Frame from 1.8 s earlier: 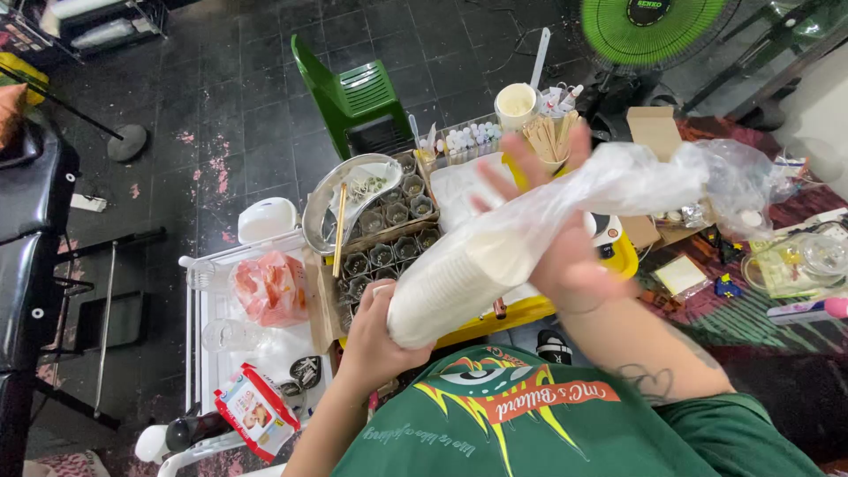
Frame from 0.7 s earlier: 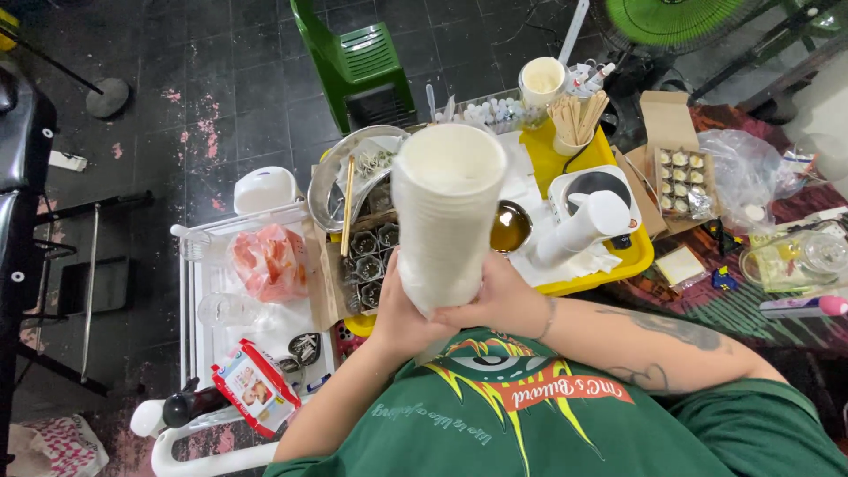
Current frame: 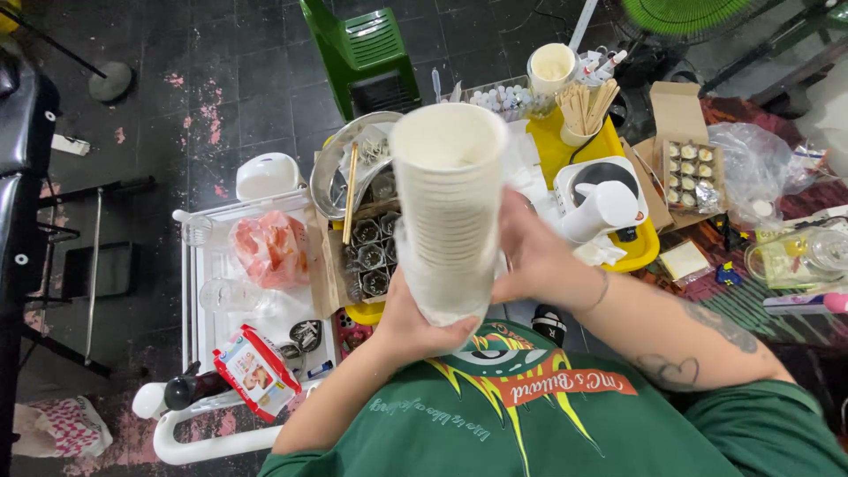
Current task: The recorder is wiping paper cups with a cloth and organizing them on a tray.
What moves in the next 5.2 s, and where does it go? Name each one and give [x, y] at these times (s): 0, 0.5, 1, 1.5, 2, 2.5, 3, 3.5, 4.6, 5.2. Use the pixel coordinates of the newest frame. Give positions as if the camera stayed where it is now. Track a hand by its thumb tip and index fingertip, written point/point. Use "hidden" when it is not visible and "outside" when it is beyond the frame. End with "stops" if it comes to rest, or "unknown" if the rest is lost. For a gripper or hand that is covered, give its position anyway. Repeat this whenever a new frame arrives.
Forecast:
stack of white paper cups: [448, 186] [443, 193] [520, 189] [692, 102] [629, 40] [519, 101] [514, 105] [526, 103] [549, 93] [557, 115]
stack of white paper cups: [448, 291] [446, 294] [465, 292] [486, 269] [467, 233] [488, 249] [497, 250] [500, 247] [499, 241] [488, 242]
clear plastic cup sleeve: [448, 265] [446, 297] [463, 295] [485, 294] [477, 256] [509, 269] [517, 269] [521, 266] [519, 260] [508, 259]
left hand: [473, 322]/[458, 243] [463, 326]/[421, 237] [483, 328]/[457, 237] [498, 320]/[468, 229] [502, 264]/[434, 204] [525, 267]/[452, 230] [536, 267]/[457, 236] [540, 265]/[464, 229] [537, 263]/[466, 219] [531, 269]/[446, 207]
right hand: [486, 298]/[472, 178] [452, 321]/[443, 225] [492, 295]/[481, 198] [587, 208]/[610, 83] [591, 112]/[593, 56] [531, 140]/[522, 83] [528, 142]/[514, 86] [539, 137]/[537, 98] [567, 113]/[550, 100] [723, 68]/[752, 37]

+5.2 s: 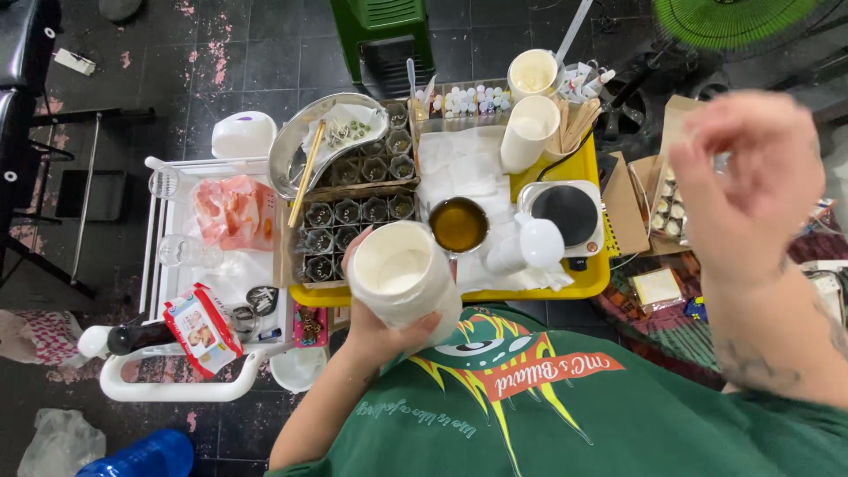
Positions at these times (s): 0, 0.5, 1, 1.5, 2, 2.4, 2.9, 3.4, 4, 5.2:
stack of white paper cups: [401, 278] [408, 309] [409, 261] [396, 259] [343, 281] [343, 274] [348, 269] [332, 269] [331, 266] [338, 293]
clear plastic cup sleeve: [416, 299] [402, 336] [395, 282] [388, 292] [361, 301] [362, 299] [369, 298] [359, 298] [362, 306] [382, 318]
left hand: [436, 315]/[369, 232] [411, 366]/[403, 260] [379, 340]/[395, 275] [379, 314]/[389, 277] [364, 345]/[339, 237] [376, 329]/[368, 274] [369, 355]/[375, 305] [376, 326]/[364, 275] [372, 335]/[364, 277] [356, 350]/[343, 245]
right hand: [669, 159]/[705, 134] [400, 383]/[439, 230] [376, 305]/[443, 187] [360, 343]/[376, 248] [370, 351]/[375, 260] [363, 365]/[363, 268] [392, 308]/[393, 299] [372, 355]/[373, 257] [368, 360]/[360, 255] [379, 327]/[370, 269]

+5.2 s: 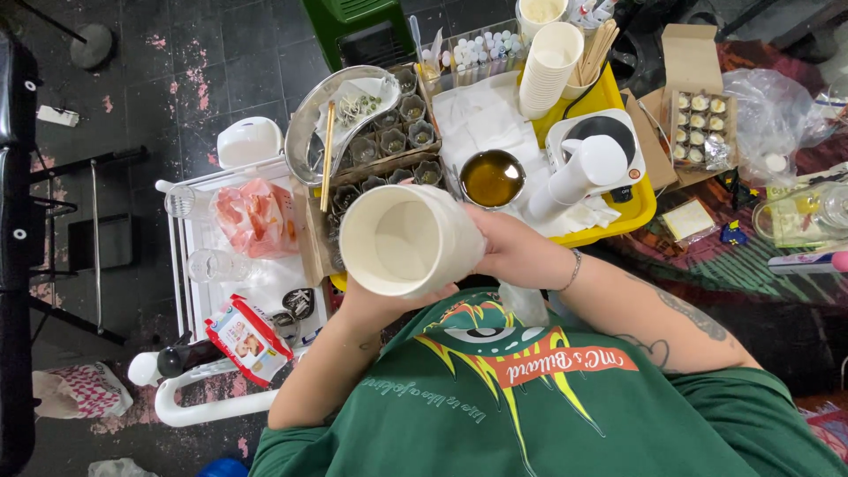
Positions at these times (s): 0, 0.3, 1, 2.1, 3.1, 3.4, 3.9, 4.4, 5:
stack of white paper cups: [409, 242] [394, 227] [383, 233] [398, 241] [414, 227] [420, 231] [416, 222] [396, 226] [413, 233]
clear plastic cup sleeve: [461, 257] [453, 253] [452, 249] [460, 255] [454, 278] [464, 283] [469, 282] [465, 286] [487, 262]
left hand: [449, 290]/[407, 188] [441, 282]/[405, 212] [450, 291]/[431, 229] [463, 290]/[437, 210] [466, 288]/[444, 228] [459, 309]/[439, 222] [463, 299]/[447, 225] [454, 281]/[434, 223] [471, 300]/[465, 251]
right hand: [455, 273]/[432, 216] [468, 266]/[456, 258] [465, 260]/[451, 256] [472, 320]/[437, 160] [456, 291]/[432, 210] [449, 285]/[427, 239] [457, 267]/[446, 259] [469, 307]/[439, 177] [454, 245]/[443, 243]

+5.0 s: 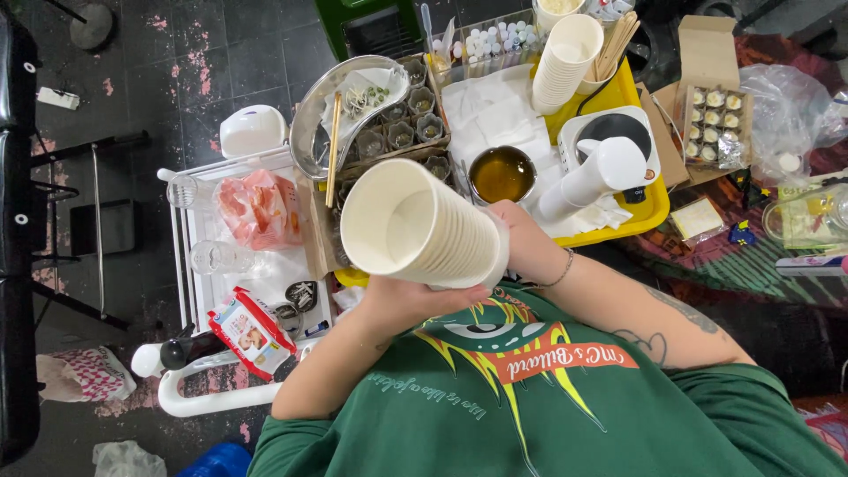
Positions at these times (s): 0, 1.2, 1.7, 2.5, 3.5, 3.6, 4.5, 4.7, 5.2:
stack of white paper cups: [421, 228] [416, 234] [438, 208] [508, 24] [527, 53] stops
clear plastic cup sleeve: [496, 258] [380, 149] [316, 169] [236, 239] [238, 214] [236, 213] [264, 187] [298, 202] [418, 208]
white wipe cloth: [347, 299] hidden [320, 320] [337, 335] [332, 328] [332, 328] hidden hidden [435, 259]
left hand: [479, 297]/[474, 247] [463, 309]/[440, 230] [427, 263]/[382, 212] [343, 255]/[296, 229] [343, 242]/[296, 210] [342, 241]/[296, 209] [364, 213]/[335, 177] [341, 217]/[331, 170] [436, 263]/[413, 204]
right hand: [462, 240]/[450, 237] [470, 199]/[453, 142] [422, 279]/[423, 197] [468, 55]/[532, 36] [488, 69]/[550, 73] [492, 68]/[551, 73] [422, 82]/[461, 56] [381, 117]/[377, 98] [388, 208]/[376, 183]

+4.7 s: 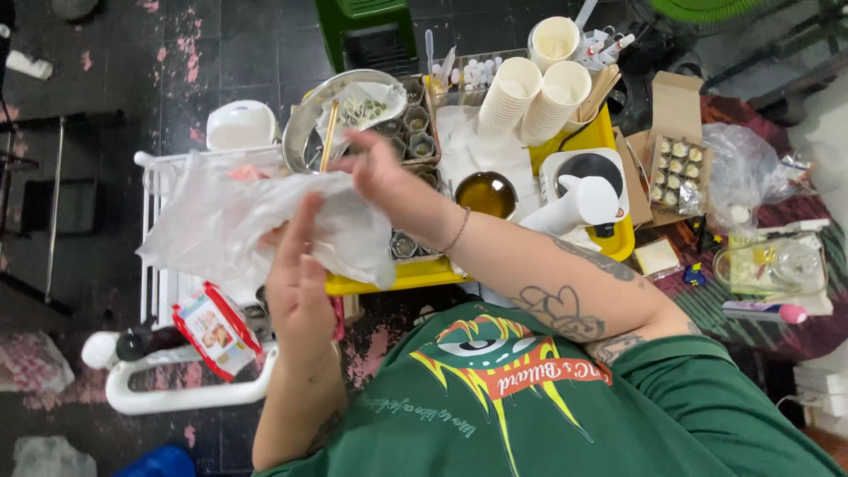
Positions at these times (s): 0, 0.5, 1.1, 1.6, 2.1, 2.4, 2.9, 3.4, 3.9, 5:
clear plastic cup sleeve: [265, 228] [390, 251] [260, 300] [234, 176] [278, 170] [283, 182] [273, 195] stops
white wipe cloth: hidden [401, 302] [297, 358] [235, 362] [211, 362] [216, 361] [234, 315] [389, 283] [459, 296] [446, 243]
pair of wooden chopsticks: [329, 135] [329, 135] [329, 135] [329, 135] [329, 135] [329, 135] [329, 135] [329, 135] [315, 158] [316, 164]
left hand: [310, 254]/[305, 202] [401, 308]/[385, 243] [227, 308]/[222, 284] [220, 322]/[187, 295] [196, 328]/[166, 304] [203, 324]/[183, 299] [203, 297]/[197, 272] [311, 228]/[317, 222] [331, 208]/[344, 206] [378, 241]/[389, 233]
right hand: [362, 153]/[360, 131] [359, 250]/[350, 225] [283, 307]/[272, 286] [231, 179]/[221, 170] [280, 202]/[284, 199] [286, 233]/[292, 215] [192, 258]/[177, 224] [386, 271]/[382, 261] [461, 289]/[456, 274] [451, 258]/[456, 215]

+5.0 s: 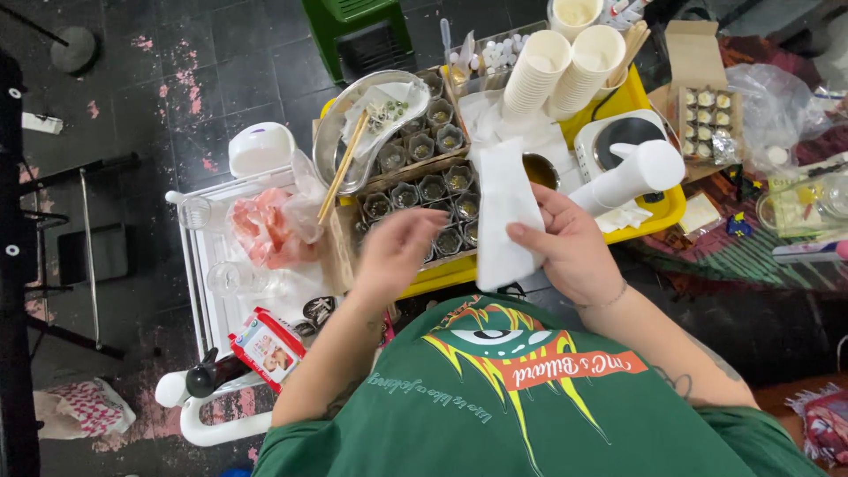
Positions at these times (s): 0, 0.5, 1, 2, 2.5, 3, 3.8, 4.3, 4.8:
white wipe cloth: [504, 216] [540, 244] [625, 233] [653, 104] [646, 111] [620, 106] [611, 97] [609, 103] [675, 180]
white spray bottle: [631, 178] [631, 178] [631, 178] [629, 170] [627, 172] [635, 164] [698, 138] stops
left hand: [431, 227]/[439, 217] [517, 236]/[520, 217] [577, 231]/[602, 222] [632, 131]/[671, 100] [610, 141]/[657, 97] [596, 129]/[628, 80] [580, 115]/[618, 57] [578, 118]/[620, 61] [637, 179]/[699, 129]
right hand: [513, 229]/[508, 187] [567, 231]/[548, 224] [670, 208]/[646, 218] [612, 182]/[636, 142] [606, 187]/[626, 147] [601, 185]/[624, 139] [582, 242]/[566, 211] [587, 262]/[590, 240] [739, 208]/[722, 204]

